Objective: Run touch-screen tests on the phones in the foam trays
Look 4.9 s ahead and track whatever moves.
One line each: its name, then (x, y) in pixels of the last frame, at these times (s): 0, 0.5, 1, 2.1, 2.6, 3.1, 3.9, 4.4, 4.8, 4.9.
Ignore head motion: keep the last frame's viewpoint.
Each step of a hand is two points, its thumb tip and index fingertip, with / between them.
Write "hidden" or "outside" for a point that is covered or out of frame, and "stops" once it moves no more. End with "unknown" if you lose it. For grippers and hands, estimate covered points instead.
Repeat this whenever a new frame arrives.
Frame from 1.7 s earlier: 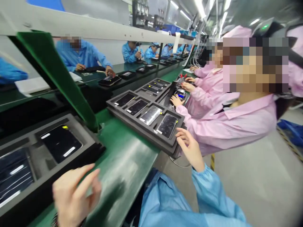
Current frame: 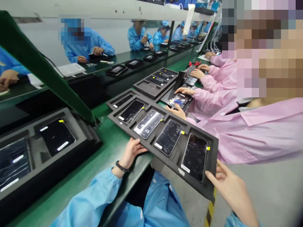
black foam tray holding four phones: (160, 131) (152, 145) (122, 159) (147, 148) (176, 182) (107, 196) (60, 221) stops
left hand: (141, 137)/(141, 136) (124, 136)/(128, 137) outside/(76, 220) (96, 178)/(117, 171) (157, 224)/(145, 181) outside (100, 183)/(103, 180) (97, 186)/(98, 177) (95, 182)/(98, 177) (86, 190)/(88, 175)
right hand: (210, 171)/(214, 160) (200, 159)/(197, 151) outside unknown

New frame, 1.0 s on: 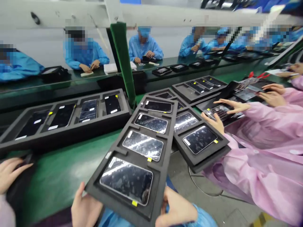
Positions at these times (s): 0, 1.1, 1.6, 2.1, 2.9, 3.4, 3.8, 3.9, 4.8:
black foam tray holding four phones: (144, 144) (169, 144) (196, 181) (127, 163) (96, 161) stops
left hand: (88, 178)/(103, 168) (127, 144)/(140, 149) (169, 200)/(163, 167) (96, 199)/(104, 188) (125, 151)/(126, 151) (122, 153)/(124, 147) (122, 148)/(124, 147) (117, 149)/(120, 141) (103, 154)/(103, 139)

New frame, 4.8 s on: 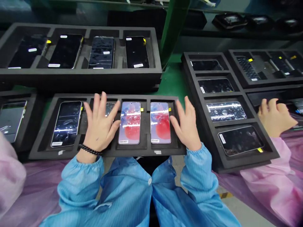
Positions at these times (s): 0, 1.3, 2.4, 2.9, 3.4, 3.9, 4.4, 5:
left hand: (119, 122)/(122, 104) (127, 116)/(132, 98) (129, 107)/(128, 102) (121, 110)/(124, 102) (122, 120)/(126, 109) (132, 119)/(136, 107) (121, 129)/(129, 114) (129, 132)/(133, 119)
right hand: (171, 118)/(173, 104) (164, 116)/(161, 105) (166, 108)/(166, 95) (169, 110)/(165, 100) (156, 120)/(153, 110) (167, 119)/(164, 108) (170, 126)/(166, 119) (165, 131)/(161, 121)

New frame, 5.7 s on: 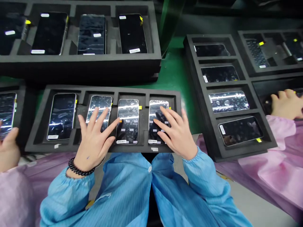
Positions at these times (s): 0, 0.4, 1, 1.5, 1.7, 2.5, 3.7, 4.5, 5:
left hand: (115, 135)/(122, 119) (126, 136)/(132, 118) (131, 135)/(136, 119) (123, 136)/(127, 120) (126, 135)/(130, 119) (118, 155)/(128, 133) (119, 158)/(134, 142) (106, 155)/(120, 134) (105, 158)/(118, 134)
right hand: (160, 130)/(156, 120) (166, 133)/(161, 122) (168, 139)/(164, 130) (154, 136)/(150, 125) (154, 139)/(150, 129) (173, 152)/(166, 143) (174, 149)/(165, 141) (176, 148)/(168, 144) (158, 145)/(150, 138)

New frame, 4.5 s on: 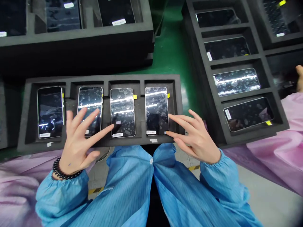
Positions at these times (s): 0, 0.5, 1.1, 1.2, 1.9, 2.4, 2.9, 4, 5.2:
left hand: (100, 150)/(113, 127) (98, 153)/(112, 127) (72, 141)/(92, 116) (72, 141)/(93, 116) (115, 132)/(112, 117) (115, 130)/(111, 110) (116, 129)/(119, 101) (133, 97)/(138, 85) (117, 102)/(119, 91)
right hand: (177, 138)/(168, 135) (156, 136)/(147, 129) (115, 144)/(112, 136) (114, 142)/(112, 133) (167, 129)/(155, 103) (166, 127)/(151, 103) (171, 126)/(168, 102) (149, 93)/(146, 87) (166, 93)/(163, 89)

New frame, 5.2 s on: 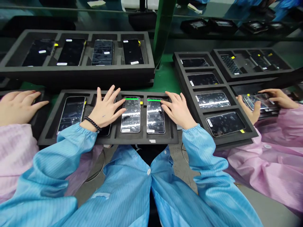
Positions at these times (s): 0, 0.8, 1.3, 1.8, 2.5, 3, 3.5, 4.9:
left hand: (126, 109)/(127, 102) (124, 121)/(127, 113) (125, 107)/(125, 99) (124, 108)/(125, 100) (126, 108)/(125, 100) (128, 121)/(126, 110) (129, 134)/(127, 118) (126, 149)/(132, 131)
right hand: (162, 105)/(160, 102) (163, 115)/(160, 113) (162, 103)/(160, 100) (164, 104)/(162, 102) (163, 104)/(161, 102) (164, 110)/(161, 109) (165, 121)/(161, 118) (163, 138)/(159, 133)

